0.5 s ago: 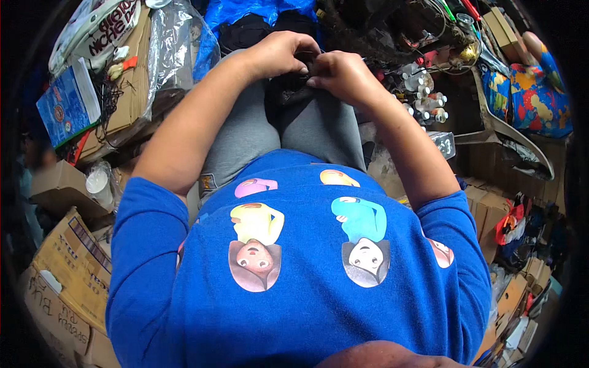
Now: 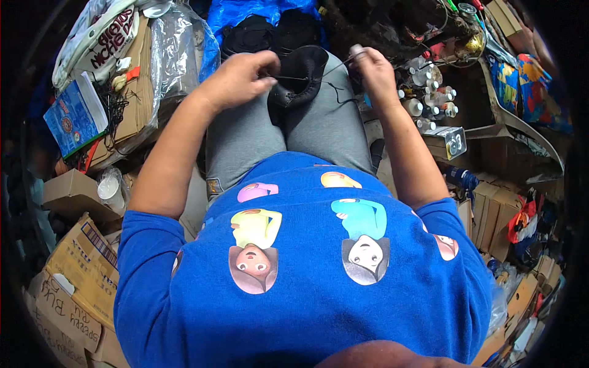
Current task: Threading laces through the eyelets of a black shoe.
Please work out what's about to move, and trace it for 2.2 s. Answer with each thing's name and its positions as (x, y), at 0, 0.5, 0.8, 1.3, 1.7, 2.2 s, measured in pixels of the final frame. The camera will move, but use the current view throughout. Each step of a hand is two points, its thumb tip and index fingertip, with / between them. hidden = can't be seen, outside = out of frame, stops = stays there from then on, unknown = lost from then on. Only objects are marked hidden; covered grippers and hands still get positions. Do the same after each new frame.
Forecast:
black shoelace: (296, 78) (294, 75) (296, 78) (249, 94) (217, 83) (217, 83)
left hand: (269, 74)/(270, 65) (231, 23)/(234, 46) (222, 31)/(228, 50) (229, 85)/(245, 71) (266, 269)/(292, 219) outside/(378, 351)
right hand: (354, 53)/(348, 58) (390, 62)/(389, 87) (401, 74)/(396, 91) (335, 71)/(328, 45) (321, 80)/(335, 86) (319, 70)/(330, 74)

